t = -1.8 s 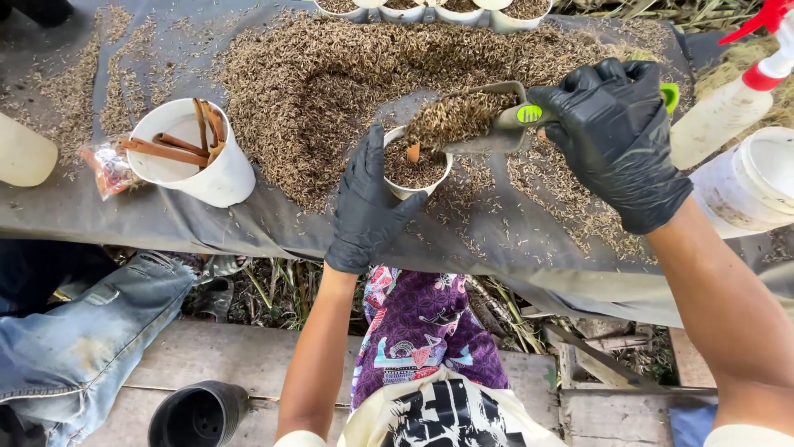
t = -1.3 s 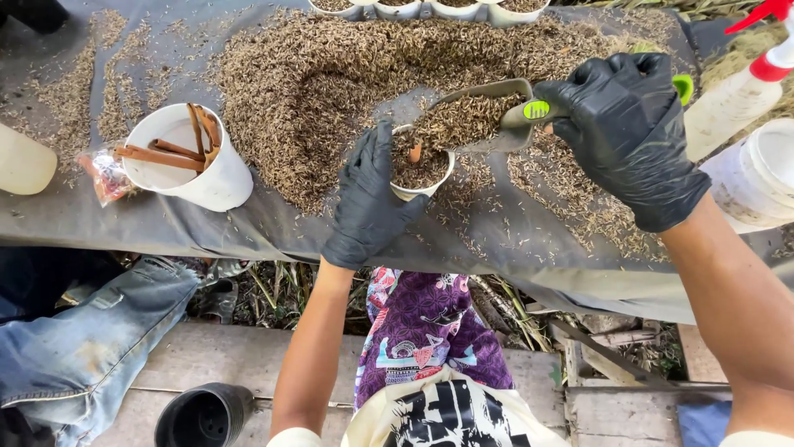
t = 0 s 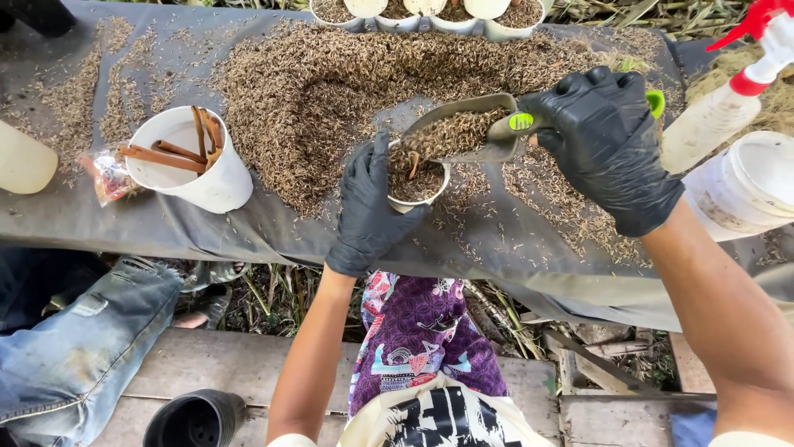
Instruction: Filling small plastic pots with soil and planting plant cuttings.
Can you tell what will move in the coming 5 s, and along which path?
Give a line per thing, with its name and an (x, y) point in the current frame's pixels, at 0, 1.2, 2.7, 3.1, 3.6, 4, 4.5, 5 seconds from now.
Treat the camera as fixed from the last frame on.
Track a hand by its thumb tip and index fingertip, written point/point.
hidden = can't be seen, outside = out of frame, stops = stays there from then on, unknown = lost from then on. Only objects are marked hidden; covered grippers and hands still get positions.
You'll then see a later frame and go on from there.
garden trowel with green and black handle: (502, 127) (499, 126) (494, 118) (498, 120) (497, 136) (562, 120) (566, 157) (547, 139)
small white pot with soil and a cutting: (416, 176) (419, 177) (425, 179) stops
left hand: (432, 204)/(379, 131) (433, 207)/(382, 140) (430, 211)/(380, 142) (438, 211)/(383, 142) (447, 208)/(384, 139) (454, 205)/(395, 135) (449, 210)/(400, 138) (440, 218)/(406, 154)
right hand: (536, 129)/(524, 101) (533, 126)/(521, 104) (512, 98)/(550, 103) (524, 104)/(537, 109) (526, 139)/(516, 116) (577, 131)/(590, 117) (576, 166)/(565, 156) (550, 152)/(557, 141)

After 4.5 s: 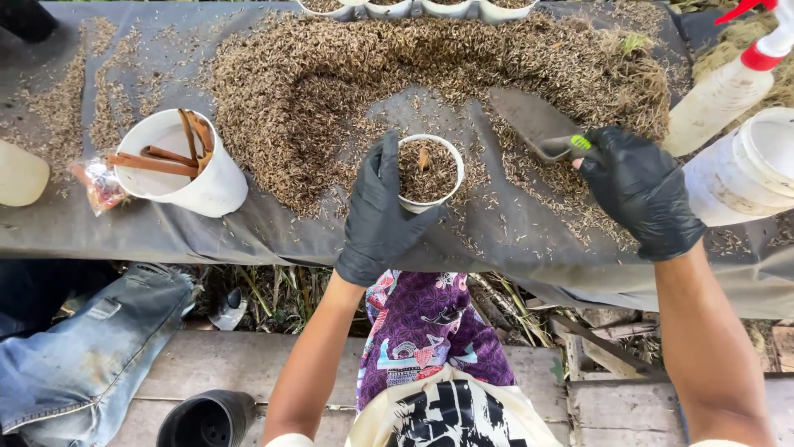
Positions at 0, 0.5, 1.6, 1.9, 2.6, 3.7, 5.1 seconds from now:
garden trowel with green and black handle: (564, 144) (545, 125) (535, 139) (530, 133) (540, 124) (552, 129) (552, 144)
left hand: (446, 205)/(391, 134) (436, 213)/(398, 150) (426, 215)/(381, 156) (430, 210)/(384, 145) (443, 208)/(416, 141) (441, 211)/(428, 136) (439, 210)/(413, 139)
right hand: (575, 153)/(564, 143) (548, 139)/(555, 127) (575, 141)/(559, 111) (564, 112)/(558, 116) (551, 116)/(567, 109) (591, 113)/(576, 104) (588, 155)/(571, 116)

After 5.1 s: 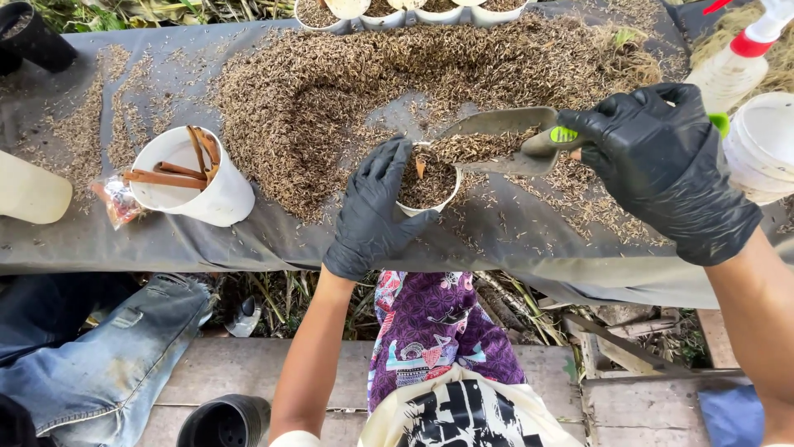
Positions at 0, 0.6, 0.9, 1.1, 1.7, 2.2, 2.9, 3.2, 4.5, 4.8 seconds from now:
garden trowel with green and black handle: (545, 140) (523, 157) (542, 142) (539, 141) (520, 127) (514, 125) (524, 128) (507, 128) (541, 158) (547, 153)
left hand: (438, 210)/(409, 142) (432, 214)/(413, 148) (440, 210)/(409, 145) (449, 209)/(414, 139) (450, 210)/(398, 137) (451, 212)/(405, 140) (447, 209)/(407, 144) (448, 204)/(395, 140) (454, 202)/(409, 136) (456, 206)/(410, 132)
right hand: (581, 149)/(562, 112) (561, 150)/(531, 130) (588, 134)/(559, 108) (587, 139)/(548, 107) (552, 107)/(539, 109) (536, 113)/(536, 109) (544, 115)/(576, 103) (551, 117)/(518, 96) (542, 181)/(558, 159) (535, 175)/(555, 146)

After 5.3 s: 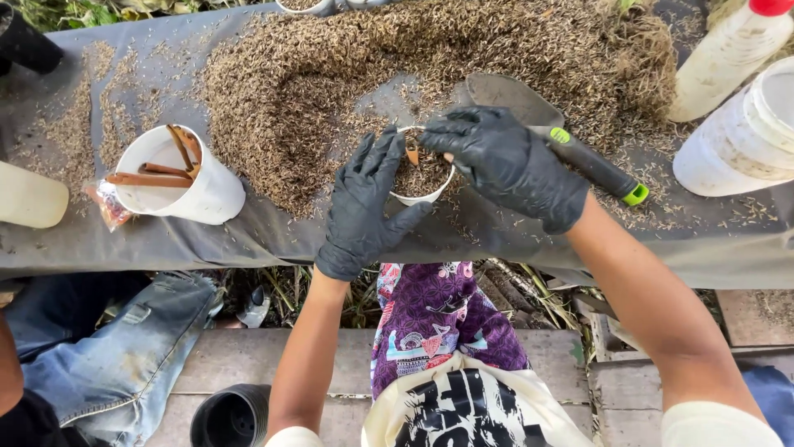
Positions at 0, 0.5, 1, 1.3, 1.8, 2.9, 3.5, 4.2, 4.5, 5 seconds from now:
left hand: (436, 206)/(403, 133) (436, 212)/(410, 132) (432, 214)/(403, 129) (438, 214)/(409, 127) (436, 218)/(411, 129) (421, 215)/(397, 136) (420, 216)/(399, 141) (418, 222)/(412, 177) (420, 220)/(410, 167) (423, 214)/(407, 157)
right hand: (451, 158)/(427, 135) (448, 200)/(427, 151) (429, 246)/(411, 155) (423, 229)/(404, 128) (432, 217)/(408, 130) (439, 211)/(426, 140) (449, 214)/(430, 151) (436, 230)/(419, 174) (435, 221)/(418, 172) (433, 221)/(414, 181)

